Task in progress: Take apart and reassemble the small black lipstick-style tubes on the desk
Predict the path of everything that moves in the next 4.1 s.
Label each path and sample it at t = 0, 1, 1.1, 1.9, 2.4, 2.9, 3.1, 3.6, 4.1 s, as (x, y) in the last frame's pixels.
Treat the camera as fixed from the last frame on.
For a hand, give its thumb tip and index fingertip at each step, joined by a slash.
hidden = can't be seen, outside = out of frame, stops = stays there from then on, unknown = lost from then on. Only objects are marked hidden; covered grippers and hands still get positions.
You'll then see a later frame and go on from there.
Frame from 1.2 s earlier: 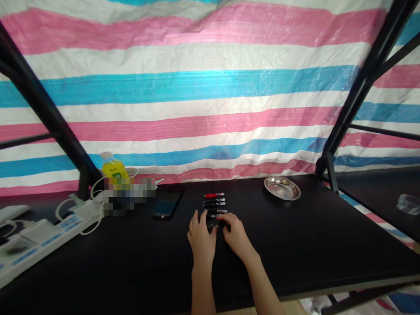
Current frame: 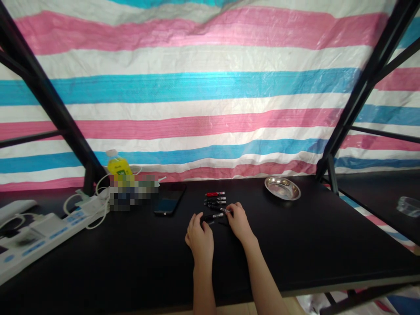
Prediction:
left hand: (202, 223)/(203, 212) (220, 207)/(205, 196) (220, 207)/(208, 196) (214, 210)/(211, 203) (210, 214)/(207, 202) (208, 218)/(205, 208) (209, 211)/(204, 204) (221, 211)/(221, 206) (209, 220)/(210, 217)
right hand: (228, 211)/(225, 211) (224, 211)/(224, 216) (225, 209)/(225, 215) (232, 202)/(230, 206) (227, 204)/(224, 205) (227, 203)/(226, 202) (231, 201)/(228, 197) (223, 215)/(217, 200) (229, 212)/(224, 202)

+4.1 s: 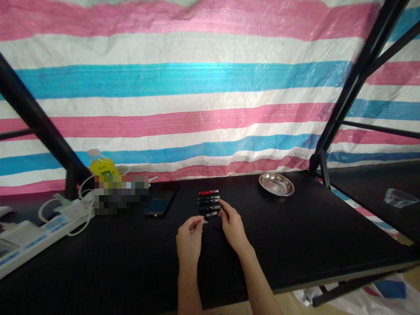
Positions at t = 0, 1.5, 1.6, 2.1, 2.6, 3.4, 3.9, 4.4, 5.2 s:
small black cap: (217, 229) (221, 223) (221, 223) (221, 221) (220, 218) (225, 214) stops
left hand: (202, 221)/(204, 218) (199, 230)/(202, 224) (199, 230)/(203, 224) (207, 226)/(209, 219) (221, 228)/(221, 209) (218, 220)/(220, 219) (218, 219)/(217, 210) (216, 219)/(219, 217) (215, 219)/(217, 215)
right hand: (222, 211)/(218, 201) (219, 228)/(217, 221) (220, 227)/(217, 221) (222, 224)/(219, 221) (223, 220)/(220, 219) (228, 217)/(222, 212) (225, 219)/(220, 211) stops

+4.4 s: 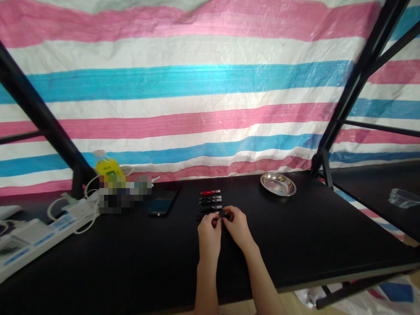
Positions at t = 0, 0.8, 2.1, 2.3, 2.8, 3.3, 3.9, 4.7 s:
left hand: (218, 219)/(221, 217) (217, 219)/(218, 215) (203, 220)/(206, 220) (205, 221)/(209, 219) (208, 222)/(208, 212) (200, 226)/(205, 217) (200, 224)/(203, 223) (200, 223)/(204, 219)
right hand: (227, 219)/(222, 211) (226, 218)/(222, 210) (228, 218)/(223, 209) (227, 218)/(223, 209) (227, 218)/(223, 208) (228, 220)/(224, 207) (231, 218)/(228, 204) (231, 213)/(228, 202)

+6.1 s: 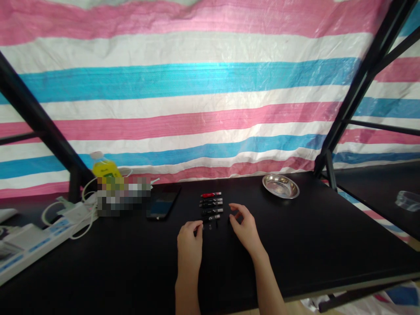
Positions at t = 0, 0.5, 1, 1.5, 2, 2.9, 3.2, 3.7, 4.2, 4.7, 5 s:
left hand: (200, 225)/(205, 222) (202, 226)/(206, 222) (194, 222)/(199, 216) (197, 201)/(198, 201) (199, 207)/(200, 201) (212, 194)/(212, 188) (213, 198)/(212, 197) (210, 205)/(210, 204) (217, 201)/(217, 198) stops
right hand: (233, 216)/(230, 205) (233, 217)/(229, 205) (237, 211)/(234, 206) (226, 204)/(225, 201) (220, 202)/(220, 200) (222, 194)/(222, 194) (225, 193)/(224, 193) (228, 190)/(227, 191) (220, 195)/(216, 195) (217, 201)/(215, 197) (223, 193)/(222, 194)

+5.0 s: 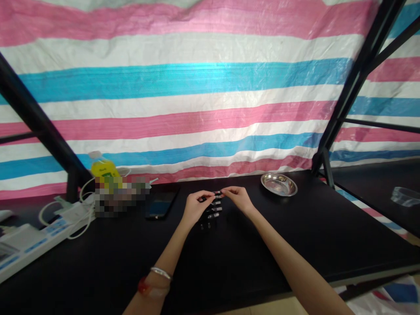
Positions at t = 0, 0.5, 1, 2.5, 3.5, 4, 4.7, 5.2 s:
left hand: (214, 196)/(215, 196) (221, 211)/(223, 209) (217, 205)/(218, 204) (219, 216)/(222, 210) (220, 219)/(228, 207) (219, 218)/(227, 208) (220, 218)/(228, 208) (208, 199)/(211, 199)
right hand: (222, 191)/(221, 192) (233, 191)/(228, 188) (229, 191)/(229, 191) (235, 211)/(233, 205) (235, 212)/(232, 204) (235, 212)/(232, 205) (235, 213)/(231, 204) (239, 205)/(234, 201)

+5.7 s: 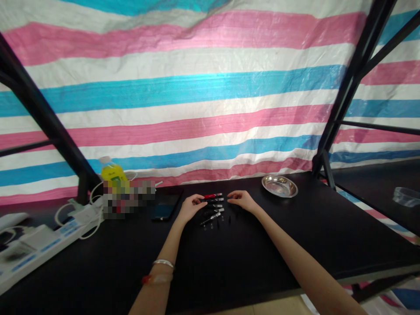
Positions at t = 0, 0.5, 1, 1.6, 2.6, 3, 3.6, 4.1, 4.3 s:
black pen-like tube with silver end: (213, 200) (215, 200) (229, 182) (222, 190) (211, 197) (214, 201) (216, 201) stops
left hand: (207, 203)/(205, 200) (205, 200)/(206, 200) (203, 192)/(203, 192) (214, 196)/(210, 188) (207, 199)/(207, 198) (207, 200)/(210, 196) (218, 200)/(220, 195) stops
right hand: (228, 200)/(227, 197) (223, 201)/(223, 199) (233, 186)/(233, 188) (228, 193)/(227, 193) (230, 190)/(227, 191) (227, 193)/(222, 191) (219, 199)/(219, 198) (225, 190)/(222, 189) (235, 185)/(233, 182)

